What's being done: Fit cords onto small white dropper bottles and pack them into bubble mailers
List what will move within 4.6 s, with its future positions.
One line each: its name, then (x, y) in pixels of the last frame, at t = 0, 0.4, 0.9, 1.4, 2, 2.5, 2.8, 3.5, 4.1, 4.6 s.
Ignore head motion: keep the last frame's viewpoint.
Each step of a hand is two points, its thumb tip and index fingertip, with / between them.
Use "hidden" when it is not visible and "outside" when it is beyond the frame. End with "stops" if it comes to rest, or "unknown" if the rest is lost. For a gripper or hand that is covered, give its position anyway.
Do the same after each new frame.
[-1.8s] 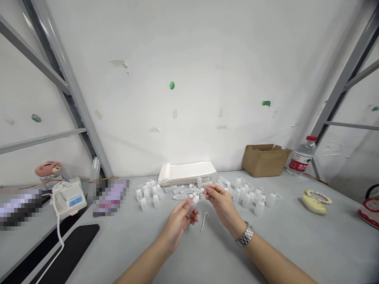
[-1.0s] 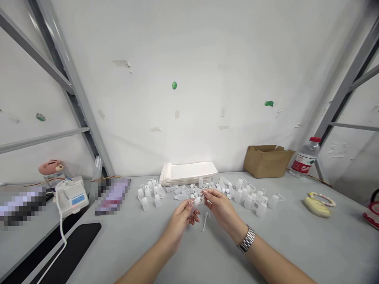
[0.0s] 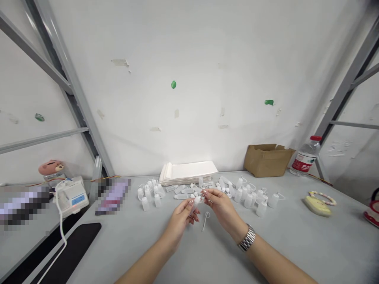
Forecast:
small white dropper bottle with cap and cord: (195, 204) (195, 204) (195, 204) (195, 204) (196, 203) (196, 203) (195, 203) (196, 202) (196, 202) (202, 193)
right hand: (204, 192)/(203, 193) (204, 192)/(202, 194) (203, 192)/(202, 195) (202, 193)/(202, 196) (201, 194)/(201, 198) (201, 195)/(201, 198) (200, 195)/(201, 199) (204, 189)/(202, 192) (202, 192)/(201, 195) (213, 182)/(210, 185)

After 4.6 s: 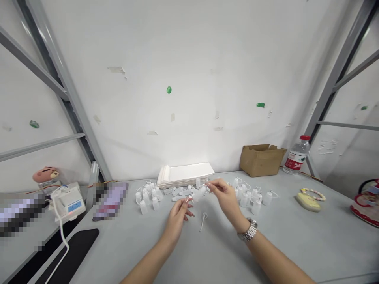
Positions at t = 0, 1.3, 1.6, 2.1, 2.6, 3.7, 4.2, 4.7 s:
small white dropper bottle with cap and cord: (199, 195) (227, 176) stops
small translucent white dropper bottle: hidden hidden hidden hidden hidden (190, 204) (178, 202) (179, 205)
left hand: (189, 198)/(192, 201) (197, 208)/(198, 208) (197, 208)/(198, 207) (197, 208)/(198, 208) (191, 207)/(193, 205) (188, 197)/(187, 191) (177, 194)/(178, 193) (177, 196)/(179, 195)
right hand: (209, 183)/(207, 187) (228, 168)/(229, 170) (227, 167)/(229, 171) (228, 161)/(227, 160) (199, 193)/(200, 190) (191, 208)/(190, 216) (208, 213)/(205, 208) (205, 217)/(205, 211)

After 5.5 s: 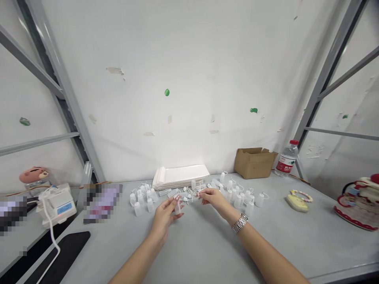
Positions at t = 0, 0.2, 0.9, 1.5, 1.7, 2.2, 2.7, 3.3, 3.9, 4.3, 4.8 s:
small translucent white dropper bottle: (178, 207) (182, 206) (186, 207) (186, 206) (186, 205) (187, 207) (186, 208) (186, 209) (184, 204) stops
thin white looped cord: (195, 196) (194, 196) (191, 202) (190, 199) (190, 199) (191, 200) (189, 203) (190, 203) (187, 192) (183, 191) (183, 193)
left hand: (178, 196)/(180, 197) (187, 202)/(187, 203) (191, 211)/(187, 204) (187, 208)/(188, 200) (187, 208)/(188, 199) (190, 209)/(180, 191) (189, 209)/(179, 191) (189, 211)/(182, 193) (188, 205)/(185, 199) (186, 202)/(183, 201) (189, 205)/(184, 205)
right hand: (198, 193)/(199, 198) (197, 197)/(196, 199) (190, 205)/(189, 205) (189, 201)/(187, 202) (190, 200)/(186, 200) (191, 200)/(188, 202) (189, 204)/(188, 203) (188, 207)/(189, 207) (194, 192)/(193, 199) (193, 195)/(188, 204) (191, 199)/(188, 203)

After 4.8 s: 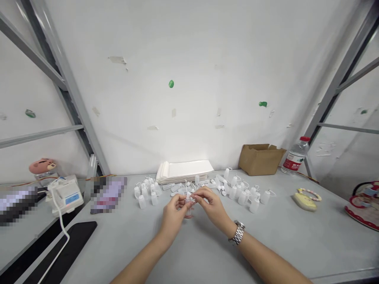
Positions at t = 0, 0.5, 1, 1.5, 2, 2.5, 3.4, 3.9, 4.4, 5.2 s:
left hand: (193, 200)/(189, 200) (192, 201)/(186, 199) (192, 198)/(184, 194) (195, 201)/(188, 199) (195, 200)/(187, 196) (192, 198)/(184, 195) (190, 196)/(183, 193) (191, 196)/(184, 194) (192, 199)/(185, 199) (191, 199)/(184, 198)

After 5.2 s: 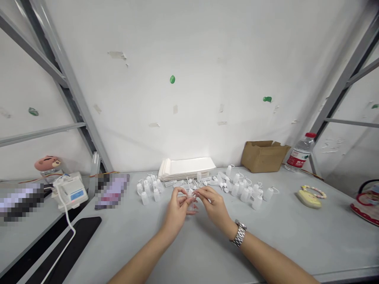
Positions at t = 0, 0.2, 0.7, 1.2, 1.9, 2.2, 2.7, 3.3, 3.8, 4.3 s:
small translucent white dropper bottle: (190, 196) (190, 195) (182, 192) (178, 192) (182, 191) (188, 192) (188, 192) (189, 195) stops
thin white looped cord: (189, 184) (189, 183) (179, 180) (175, 181) (182, 180) (194, 183) (190, 181) (192, 186) (195, 190) hidden
left hand: (193, 196)/(186, 195) (193, 196)/(185, 189) (187, 187)/(180, 189) (182, 185)/(177, 187) (188, 191)/(183, 187) (191, 195)/(187, 188) (191, 192)/(192, 188) (191, 190)/(194, 200) (192, 191)/(197, 202) (195, 196)/(197, 188)
right hand: (199, 193)/(192, 194) (199, 193)/(192, 195) (207, 181)/(203, 179) (198, 192)/(194, 190) (194, 185)/(193, 185) (196, 187)/(197, 188) (196, 191)/(196, 189) (196, 191)/(194, 190) (198, 196)/(194, 194) (197, 193)/(197, 194)

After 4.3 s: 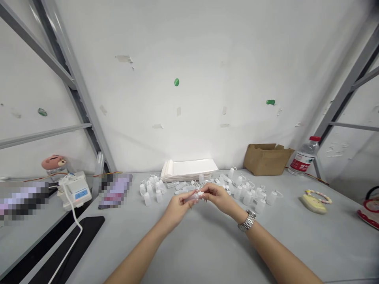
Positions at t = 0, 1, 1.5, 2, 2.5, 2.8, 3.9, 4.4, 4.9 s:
left hand: (198, 198)/(199, 189) (194, 194)/(198, 205) (194, 195)/(197, 209) (194, 194)/(194, 205) (194, 196)/(199, 190) (192, 200)/(198, 188) (192, 201)/(199, 189) (194, 194)/(194, 189) (194, 191)/(195, 202)
right hand: (200, 194)/(200, 196) (202, 197)/(199, 198) (200, 198)/(200, 200) (198, 195)/(198, 198) (198, 193)/(201, 198) (198, 190)/(204, 201) (198, 195)/(202, 201) (206, 182)/(206, 180) (200, 191)/(197, 191)

